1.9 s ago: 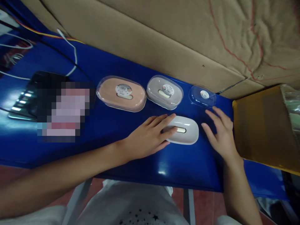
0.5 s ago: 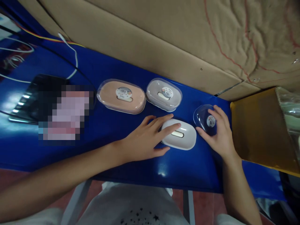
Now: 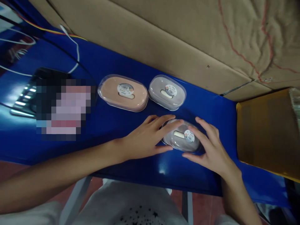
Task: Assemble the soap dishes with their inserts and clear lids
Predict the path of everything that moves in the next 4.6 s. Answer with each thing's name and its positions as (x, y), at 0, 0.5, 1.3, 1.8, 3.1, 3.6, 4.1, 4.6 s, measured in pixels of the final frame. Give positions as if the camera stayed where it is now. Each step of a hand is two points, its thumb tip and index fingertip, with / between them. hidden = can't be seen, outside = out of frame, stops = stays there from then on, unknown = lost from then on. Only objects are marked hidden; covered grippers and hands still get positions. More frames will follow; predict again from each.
small clear lid with sticker: (184, 136) (182, 134) (181, 134) (181, 134) (192, 122) (195, 121) stops
grey slotted soap dish insert: (180, 136) (180, 134) (179, 134) (179, 134) (192, 124) stops
pink slotted soap dish insert: (124, 94) (124, 94) (124, 94) (124, 94) (140, 110) (151, 133) (148, 131) (149, 144)
large clear lid with sticker: (123, 92) (123, 92) (123, 92) (123, 92) (139, 107) (150, 131) (140, 106) (140, 108)
left hand: (172, 147)/(183, 123) (170, 147)/(183, 122) (169, 145)/(178, 125) (171, 146)/(179, 124) (148, 122)/(158, 103) (150, 147)/(169, 127) (148, 118)/(154, 92) (146, 120)/(152, 98)
right hand: (183, 153)/(187, 128) (182, 152)/(184, 132) (179, 151)/(179, 132) (180, 150)/(180, 133) (190, 135)/(194, 119) (176, 153)/(173, 141) (157, 156)/(154, 140) (161, 160)/(157, 156)

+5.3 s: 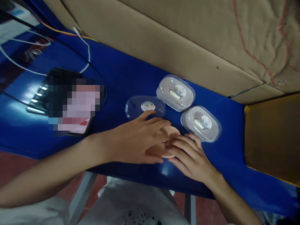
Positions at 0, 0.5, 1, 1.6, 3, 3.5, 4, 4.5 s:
pink slotted soap dish insert: (162, 141) (163, 140) (167, 135) (163, 126) (157, 113) (157, 113) stops
cream oval soap dish base: hidden hidden hidden (163, 146) (159, 144) (159, 143) (153, 142) (147, 136)
left hand: (161, 157)/(172, 139) (164, 152)/(178, 141) (166, 149)/(176, 138) (165, 139)/(168, 124) (159, 124)/(165, 110) (162, 121)/(165, 109) (168, 137)/(172, 117) (163, 137)/(172, 115)
right hand: (170, 157)/(166, 150) (172, 156)/(168, 148) (172, 156)/(167, 150) (170, 155)/(166, 154) (169, 158)/(162, 156) (168, 157)/(164, 152) (169, 152)/(168, 142) (192, 131)/(201, 116)

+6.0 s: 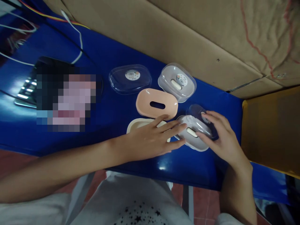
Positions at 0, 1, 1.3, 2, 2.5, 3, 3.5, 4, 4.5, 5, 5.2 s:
small clear lid with sticker: (202, 121) (208, 116) (214, 115) (221, 106) stops
grey slotted soap dish insert: (192, 133) (192, 134) (191, 136) (191, 129) (198, 127) (199, 123) (202, 120) (199, 119) (201, 116) (202, 117) (207, 116)
cream scalloped soap dish base: hidden hidden hidden hidden (193, 133) (193, 134) (194, 139) stops
left hand: (171, 144)/(184, 139) (170, 144)/(183, 142) (171, 143)/(183, 143) (171, 146)/(186, 138) (172, 145)/(189, 139) (169, 148)/(181, 136) (168, 153)/(179, 144) (167, 157)/(182, 146) (167, 156)/(183, 145) (171, 150)/(184, 140) (168, 136)/(180, 126)
right hand: (198, 133)/(201, 115) (203, 127)/(207, 110) (209, 123)/(213, 108) (186, 145)/(186, 128) (196, 143)/(194, 129) (199, 138)/(198, 126) (200, 135)/(199, 122) (186, 140)/(189, 119) (186, 136)/(192, 115) (184, 137)/(184, 118) (186, 135)/(187, 117)

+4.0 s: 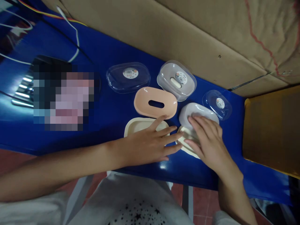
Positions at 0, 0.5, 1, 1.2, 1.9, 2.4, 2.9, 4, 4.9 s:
grey slotted soap dish insert: (199, 119) (200, 115) (201, 115) (206, 114) (215, 111) stops
cream scalloped soap dish base: (191, 142) (191, 142) (191, 142) (191, 142) (195, 137) (194, 135) (194, 135) (192, 136) (206, 136)
pink slotted soap dish insert: (156, 103) (156, 103) (156, 103) (156, 103) (157, 104) (157, 104) (157, 105) (158, 105) (159, 111)
left hand: (166, 156)/(181, 146) (166, 155)/(182, 145) (170, 150)/(183, 139) (167, 135)/(180, 125) (166, 125)/(175, 109) (167, 127)/(176, 111) (167, 127)/(177, 112) (166, 127)/(177, 112) (168, 133)/(178, 118)
right hand: (186, 139)/(188, 118) (186, 135)/(192, 114) (183, 136)/(184, 117) (186, 134)/(187, 116) (178, 141)/(177, 125) (184, 137)/(185, 118) (187, 132)/(192, 112) (174, 142)/(175, 122) (182, 103)/(184, 82)

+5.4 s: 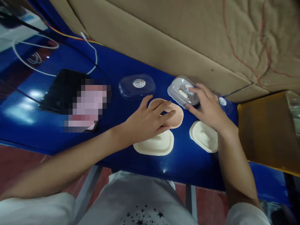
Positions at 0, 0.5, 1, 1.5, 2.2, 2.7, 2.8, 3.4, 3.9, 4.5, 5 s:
pink slotted soap dish insert: (165, 114) (165, 114) (165, 114) (164, 112) (154, 140) (154, 137) (156, 133) (167, 123) stops
large clear lid with sticker: (137, 86) (137, 86) (139, 85) (139, 86) (138, 86) (138, 86) (138, 86) (138, 86) (145, 94) (168, 120) (168, 121)
cream oval soap dish base: (154, 142) (154, 142) (154, 142) (154, 142) hidden hidden hidden (166, 124) (165, 124) hidden hidden
left hand: (168, 124)/(174, 112) (154, 99)/(159, 85) (142, 98)/(145, 81) (146, 99)/(145, 81) (153, 104)/(159, 85) (167, 121)/(175, 112) (167, 123)/(175, 113) (150, 103)/(151, 77) (150, 104)/(151, 86) (175, 131)/(176, 115) (170, 135)/(177, 115)
right hand: (186, 105)/(188, 89) (184, 104)/(188, 89) (184, 104)/(188, 88) (165, 126)/(161, 107) (159, 155)/(153, 143) (165, 147)/(156, 144) (167, 144)/(159, 141) (178, 139)/(172, 131) (179, 135)/(173, 124) (178, 135)/(179, 116) (177, 137)/(178, 117)

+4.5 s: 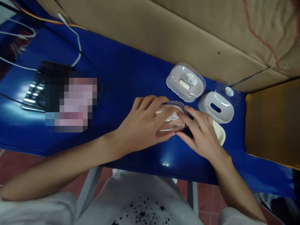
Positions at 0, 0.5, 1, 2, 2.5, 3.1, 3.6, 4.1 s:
left hand: (174, 128)/(175, 110) (170, 132)/(177, 110) (170, 134)/(178, 110) (165, 131)/(177, 110) (161, 131)/(177, 111) (157, 129)/(179, 111) (159, 131)/(179, 110) (155, 129)/(174, 108)
right hand: (178, 132)/(179, 112) (177, 134)/(178, 112) (177, 134)/(177, 114) (177, 133)/(175, 115) (176, 132)/(173, 118) (179, 129)/(174, 114) (180, 130)/(173, 115) (180, 129)/(170, 118)

